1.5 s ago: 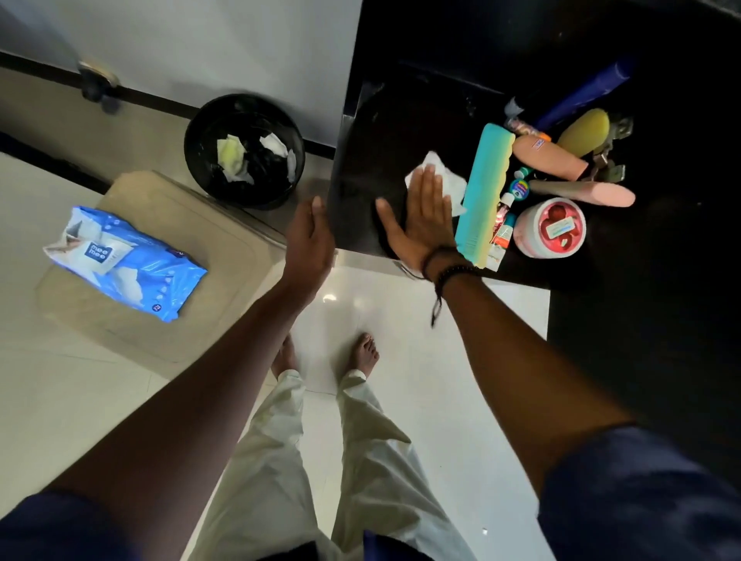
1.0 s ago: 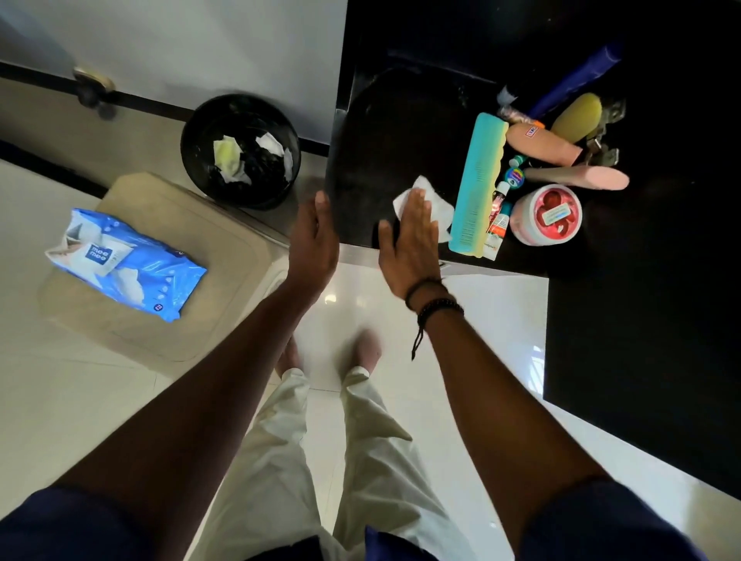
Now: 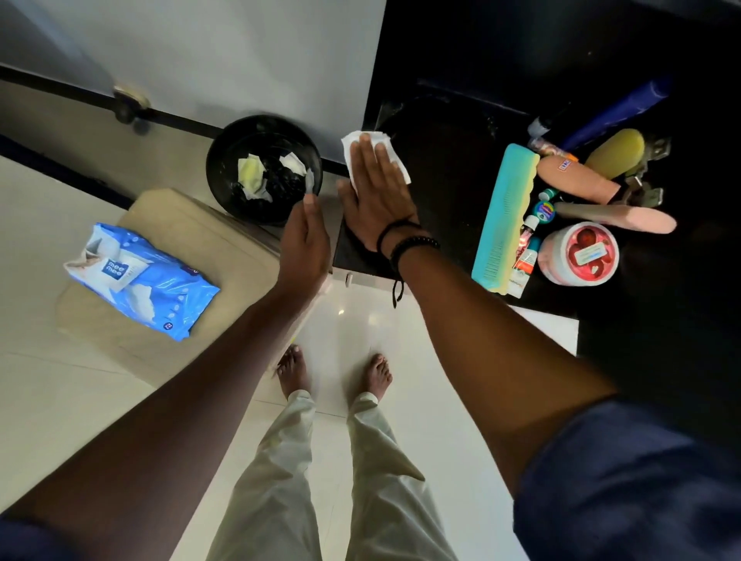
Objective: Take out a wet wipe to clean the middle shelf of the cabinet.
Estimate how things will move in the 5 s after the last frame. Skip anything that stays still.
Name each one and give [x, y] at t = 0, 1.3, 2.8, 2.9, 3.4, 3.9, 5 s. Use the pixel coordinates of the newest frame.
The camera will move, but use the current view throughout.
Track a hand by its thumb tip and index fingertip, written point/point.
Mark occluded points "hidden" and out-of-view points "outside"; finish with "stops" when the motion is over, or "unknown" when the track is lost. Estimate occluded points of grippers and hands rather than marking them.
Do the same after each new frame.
white wet wipe: [375, 155] [492, 115] [418, 112] [393, 147] [462, 205] [461, 234] [482, 220]
left hand: [310, 195]/[326, 220] [354, 155]/[363, 185] [335, 179]/[359, 210] [327, 183]/[352, 214] [345, 229]/[362, 246] [345, 238]/[360, 251] [452, 188]/[443, 180]
right hand: [346, 187]/[361, 148] [446, 126]/[483, 106] [392, 148]/[406, 111] [369, 187]/[381, 152] [425, 226]/[454, 204] [432, 261]/[456, 230] [537, 220]/[523, 188]

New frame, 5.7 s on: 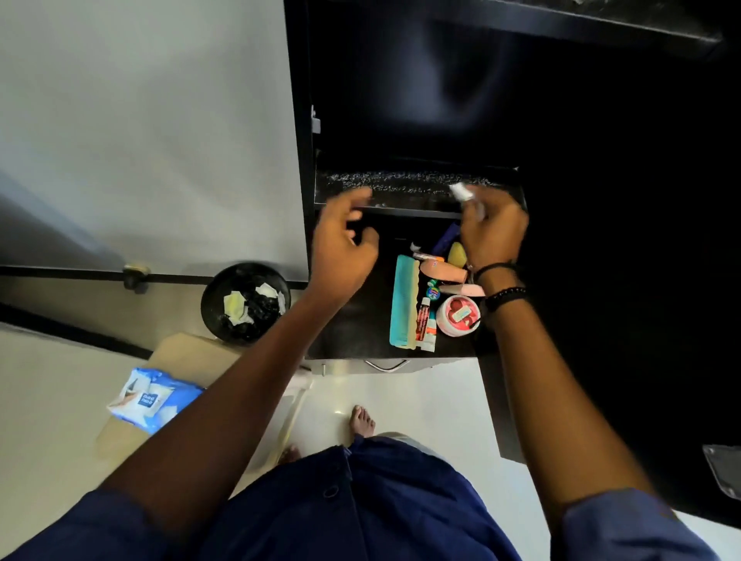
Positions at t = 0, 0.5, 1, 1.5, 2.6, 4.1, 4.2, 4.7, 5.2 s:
white wet wipe: [464, 196] [399, 171] [473, 177] [334, 161] [457, 184] [505, 165] [471, 166] [490, 170] [497, 189]
left hand: [369, 232]/[366, 191] [318, 177]/[302, 175] [307, 184]/[299, 175] [300, 187]/[301, 175] [299, 196]/[296, 172] [391, 209]/[380, 176] [391, 204]/[380, 175] [365, 183]/[350, 144] [351, 154]/[343, 125]
right hand: [468, 201]/[467, 188] [383, 177]/[402, 166] [457, 188]/[470, 184] [334, 180]/[326, 157] [447, 206]/[453, 189] [487, 174]/[499, 173] [458, 186]/[468, 170] [486, 186]/[495, 166] [325, 195]/[323, 169]

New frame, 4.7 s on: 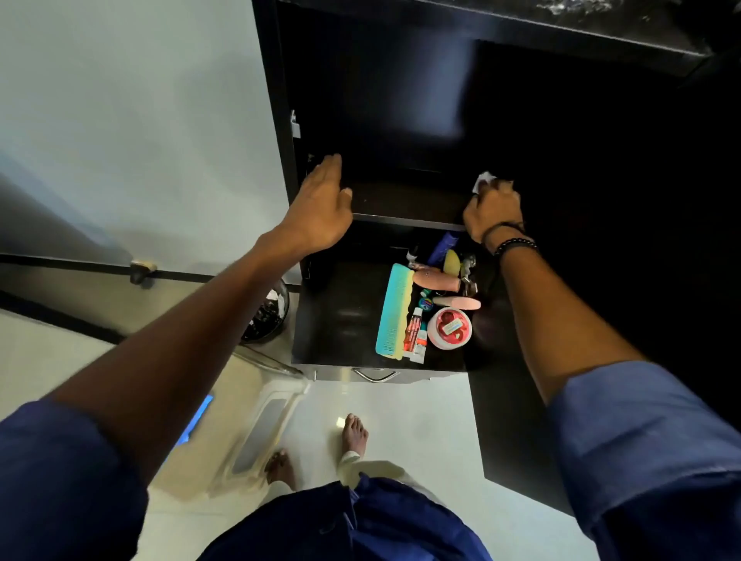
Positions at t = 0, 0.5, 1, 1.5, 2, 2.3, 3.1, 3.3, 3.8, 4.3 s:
white wet wipe: [484, 182] [490, 201] [496, 222] [351, 208] [355, 165] [453, 11] outside outside outside outside
left hand: [349, 190]/[337, 150] [331, 160]/[327, 131] [370, 213]/[368, 185] [307, 204]/[317, 185] [310, 157]/[329, 131] outside outside outside outside outside
right hand: [478, 198]/[489, 178] [313, 200]/[313, 174] [502, 235]/[503, 227] [349, 220]/[349, 209] [359, 175]/[372, 153] [461, 26]/outside outside outside outside [404, 40]/[392, 15]

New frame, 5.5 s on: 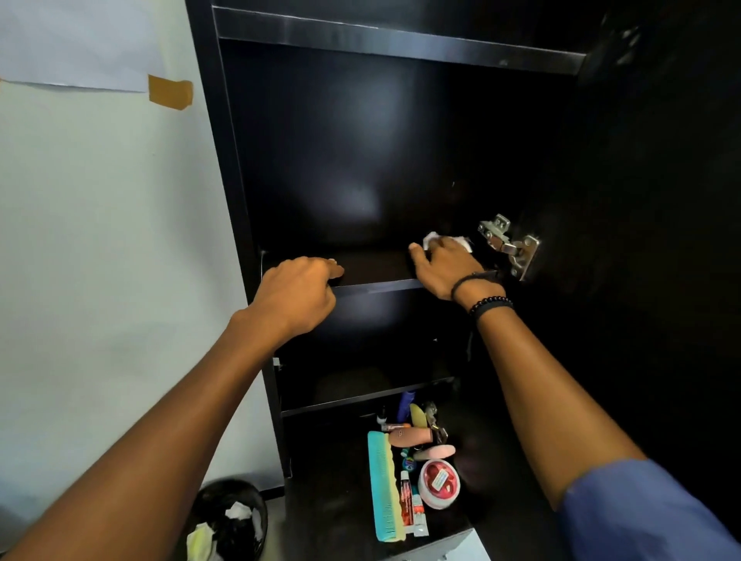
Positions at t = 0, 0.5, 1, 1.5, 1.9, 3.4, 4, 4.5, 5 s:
white wet wipe: [443, 242] [447, 243] [296, 250] [466, 254] [368, 272] [469, 22] [393, 11] outside [375, 4]
left hand: [322, 280]/[343, 260] [316, 284]/[327, 259] [268, 278]/[269, 246] [298, 315]/[302, 282] [319, 274]/[339, 229] [234, 44]/outside [234, 69]/outside [231, 70]/outside [234, 67]/outside
right hand: [415, 245]/[428, 249] [429, 242]/[448, 254] [268, 274]/[263, 268] [457, 259]/[469, 266] [388, 281]/[366, 270] [490, 15]/[495, 44] outside/[254, 18] [312, 73]/outside [372, 0]/[380, 27]

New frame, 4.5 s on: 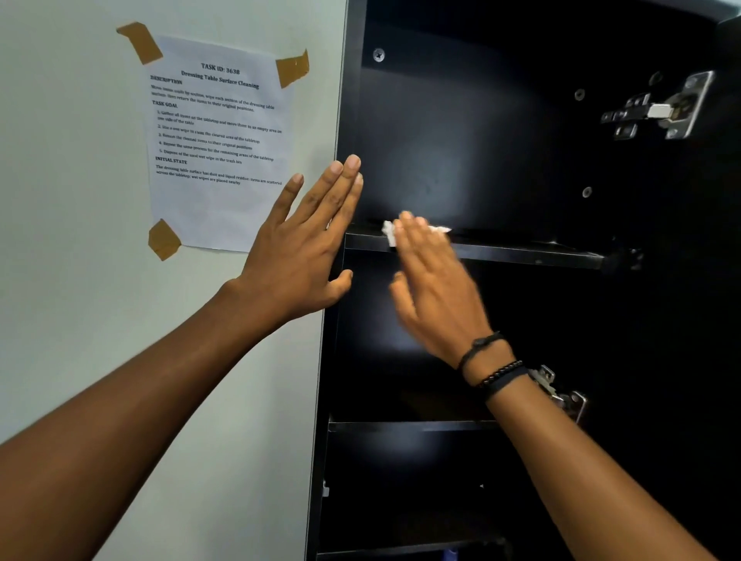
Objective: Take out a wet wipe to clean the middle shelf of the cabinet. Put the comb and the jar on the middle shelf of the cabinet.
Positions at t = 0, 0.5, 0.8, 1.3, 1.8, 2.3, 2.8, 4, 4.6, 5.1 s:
white wet wipe: [410, 232] [446, 232] [382, 232] [441, 234] [479, 241] [519, 248] [419, 237] [344, 223] [290, 426] outside
left hand: [348, 267]/[354, 175] [351, 266]/[358, 175] [348, 269]/[354, 176] [381, 267]/[405, 186] [462, 252]/[432, 239] [409, 265]/[396, 204] [361, 275]/[370, 206] [325, 285]/[318, 205] [248, 488]/[256, 464] outside
right hand: [403, 274]/[400, 224] [446, 234]/[447, 240] [398, 221]/[400, 237] [448, 210]/[461, 237] [545, 221]/[562, 239] [500, 280]/[526, 237] [451, 280]/[433, 237] [360, 222]/[353, 229] [277, 456]/[276, 440] outside

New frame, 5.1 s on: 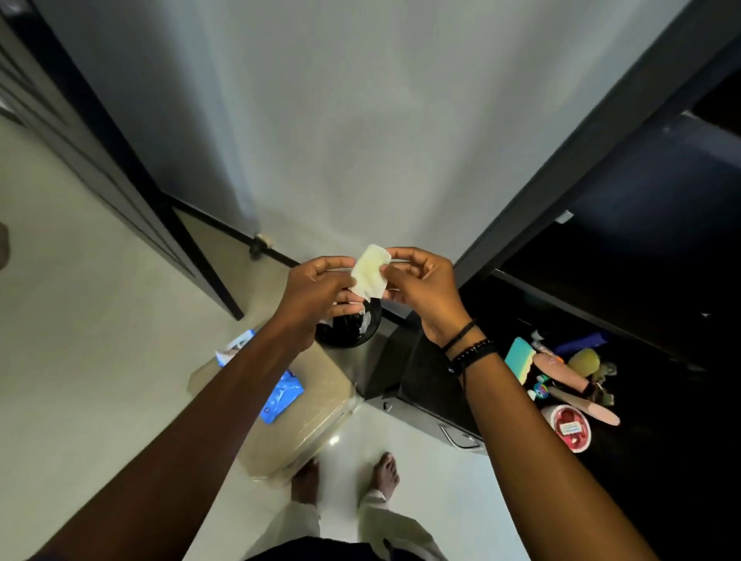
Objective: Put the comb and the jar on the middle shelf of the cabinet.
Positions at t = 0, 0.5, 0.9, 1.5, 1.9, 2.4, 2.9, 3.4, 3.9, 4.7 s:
white wet wipe: [370, 272] [346, 336] stops
teal comb: [515, 364] [515, 364] [515, 364] [515, 364] [515, 364] [514, 382] [497, 365] [491, 366] [533, 380] [699, 327]
pale yellow comb: [527, 367] [527, 367] [527, 367] [527, 367] [527, 367] [527, 367] [515, 385] [505, 380] [552, 400] [672, 341]
left hand: [353, 283]/[354, 268] [324, 307]/[323, 299] [349, 318]/[350, 308] [490, 361]/[495, 352] [507, 401]/[504, 388] [503, 400]/[500, 401] [496, 385]/[491, 382] [485, 389]/[484, 386] [515, 414]/[515, 406] [673, 352]/[678, 346]
right hand: [384, 271]/[382, 258] [360, 284]/[360, 279] [385, 304]/[392, 294] [534, 385]/[549, 384] [502, 420]/[517, 416] [502, 415]/[515, 415] [510, 410]/[511, 409] [492, 400]/[494, 413] [521, 433]/[530, 423] outside

